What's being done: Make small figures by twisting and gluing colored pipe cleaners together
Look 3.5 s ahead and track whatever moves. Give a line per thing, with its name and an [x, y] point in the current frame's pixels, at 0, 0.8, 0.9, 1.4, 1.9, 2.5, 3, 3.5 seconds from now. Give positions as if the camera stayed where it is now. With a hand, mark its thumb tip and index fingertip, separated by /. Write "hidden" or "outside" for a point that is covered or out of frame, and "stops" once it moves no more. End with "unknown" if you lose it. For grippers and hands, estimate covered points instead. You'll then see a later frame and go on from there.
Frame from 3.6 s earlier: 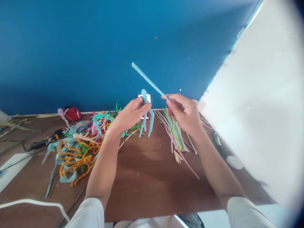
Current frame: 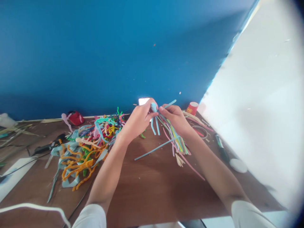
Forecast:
left hand: [159, 113]/[157, 112] [158, 109]/[155, 107] [158, 110]/[156, 108] [154, 109]/[153, 109] [153, 107]/[151, 104] [158, 109]/[155, 106] [160, 110]/[160, 108] [157, 108]/[154, 104]
right hand: [159, 107]/[162, 117] [161, 114]/[156, 112] [161, 114]/[157, 113] [157, 109]/[159, 116] [158, 111]/[158, 104] [159, 115]/[158, 114] [161, 105]/[164, 115] [162, 111]/[159, 106]

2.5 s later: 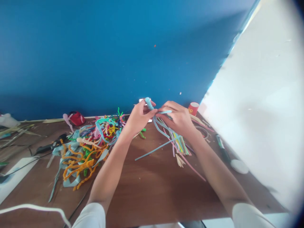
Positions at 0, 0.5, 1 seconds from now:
right hand: [159, 115]/[158, 114] [162, 105]/[164, 115] [162, 111]/[159, 106]

